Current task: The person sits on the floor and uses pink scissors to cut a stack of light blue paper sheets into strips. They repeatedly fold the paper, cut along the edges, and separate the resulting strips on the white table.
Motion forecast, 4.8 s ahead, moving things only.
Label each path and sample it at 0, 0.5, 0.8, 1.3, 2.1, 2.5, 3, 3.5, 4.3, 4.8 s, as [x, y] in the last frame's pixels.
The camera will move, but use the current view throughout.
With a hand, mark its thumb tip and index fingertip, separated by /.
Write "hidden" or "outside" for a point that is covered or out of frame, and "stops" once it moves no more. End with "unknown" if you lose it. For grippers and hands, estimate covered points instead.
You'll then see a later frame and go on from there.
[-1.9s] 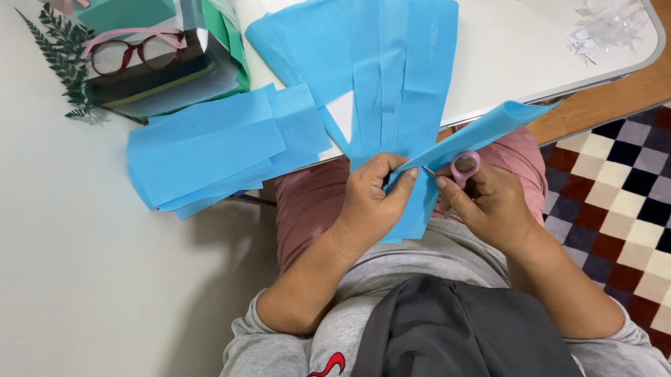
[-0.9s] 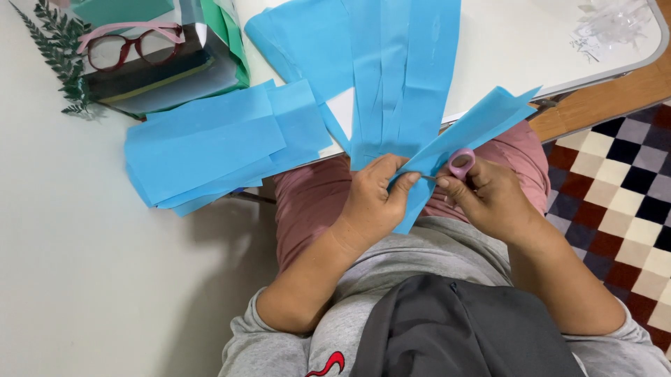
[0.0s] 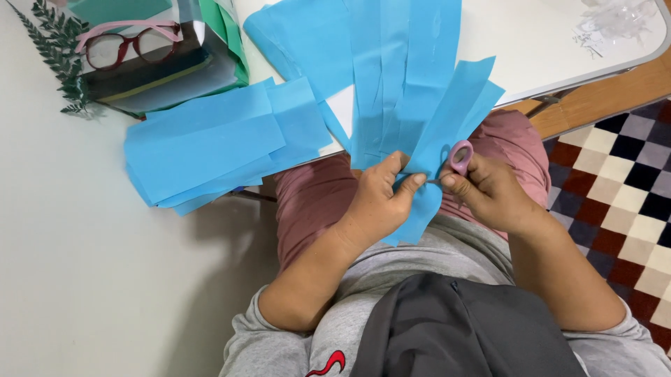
pink scissors: [453, 174] [458, 173] [462, 177] [475, 176] [473, 175] [470, 194] [469, 197] [458, 205] [473, 220] [629, 35]
creased light blue paper sheet: [445, 141] [445, 145] [450, 146] [465, 147] [441, 127] [448, 128] [474, 130] [476, 142] [467, 147] [431, 121]
left hand: [419, 172]/[413, 182] [429, 175]/[418, 184] [429, 175]/[421, 185] [436, 181]/[426, 184] [418, 171]/[408, 175] [423, 175]/[414, 170] [424, 171]/[416, 174] [426, 176]/[422, 170] [431, 184]/[423, 183] [405, 169]/[384, 180]
right hand: [444, 178]/[446, 186] [433, 196]/[443, 185] [428, 193]/[447, 187] [435, 179]/[456, 180] [436, 191]/[450, 181] [435, 177]/[436, 171] [436, 178]/[436, 181] [439, 178]/[443, 176] [452, 189]/[448, 188] [620, 40]/[627, 66]

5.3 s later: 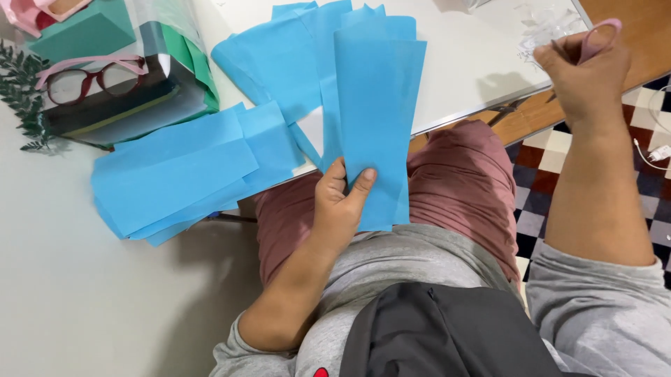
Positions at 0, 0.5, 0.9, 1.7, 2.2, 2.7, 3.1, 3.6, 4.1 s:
pink scissors: [587, 50] [443, 174] [458, 159] [441, 173] [450, 180] [452, 183] [500, 156] [491, 142] [481, 156]
creased light blue paper sheet: [377, 131] [372, 135] [390, 141] [397, 173] [404, 148] [409, 154] [402, 183] [406, 193] [184, 194]
left hand: [372, 170]/[372, 159] [367, 169]/[356, 155] [376, 175]/[370, 152] [389, 179]/[390, 162] [381, 177]/[387, 173] [379, 174]/[385, 172] [349, 170]/[346, 173] [352, 167]/[350, 165] [164, 217]/[150, 209]
right hand: [534, 52]/[567, 50] [395, 193]/[397, 175] [419, 161]/[421, 151] [400, 182]/[406, 179] [400, 182]/[412, 165] [419, 174]/[428, 176] [460, 148]/[473, 163] [454, 147]/[472, 151] [451, 147]/[454, 143]

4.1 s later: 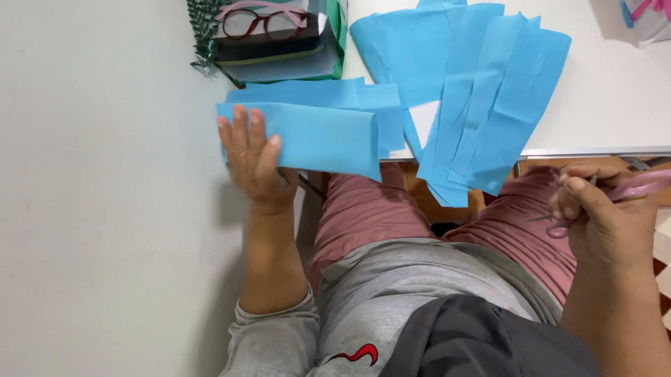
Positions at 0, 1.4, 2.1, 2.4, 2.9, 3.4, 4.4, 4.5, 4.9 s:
pink scissors: [606, 197] [565, 217] [581, 209] [569, 210] [567, 209] [576, 205] [569, 192] [560, 190] [517, 190]
creased light blue paper sheet: [304, 139] [442, 190] [290, 120] stops
left hand: [285, 152]/[279, 141] [390, 182]/[400, 177] [334, 147]/[317, 116] [327, 131]/[317, 109] [329, 131]/[316, 102] [333, 131]/[311, 102] [497, 213]/[490, 223] [483, 203]/[487, 219] [462, 172]/[462, 181]
right hand: [572, 178]/[577, 176] [518, 212]/[523, 202] [528, 199]/[535, 194] [521, 201]/[528, 196] [517, 200]/[523, 194] [530, 194]/[536, 191] [533, 185]/[544, 165] [534, 189]/[549, 167] [507, 199]/[499, 189]

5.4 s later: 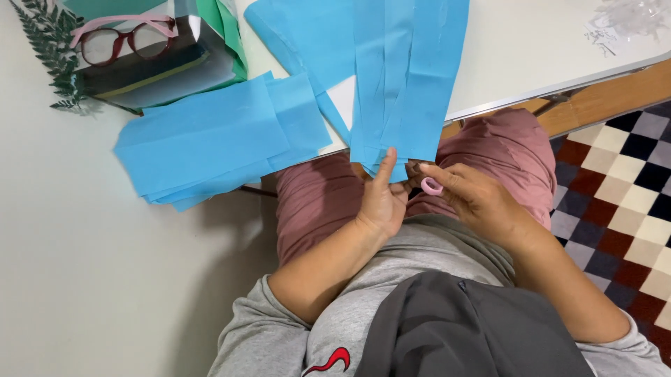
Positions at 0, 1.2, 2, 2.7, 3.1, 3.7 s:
pink scissors: [430, 183] [429, 174] [433, 167] [430, 169] [451, 165] [456, 163]
left hand: [392, 145]/[400, 154] [418, 159]/[411, 158] [422, 153]/[414, 147] [417, 153]/[409, 147] [418, 150]/[411, 144] [416, 145]/[420, 151]
right hand: [442, 191]/[424, 169] [432, 181]/[430, 156] [435, 173]/[439, 150] [432, 174]/[433, 154] [455, 159]/[446, 155] [445, 164]/[435, 152]

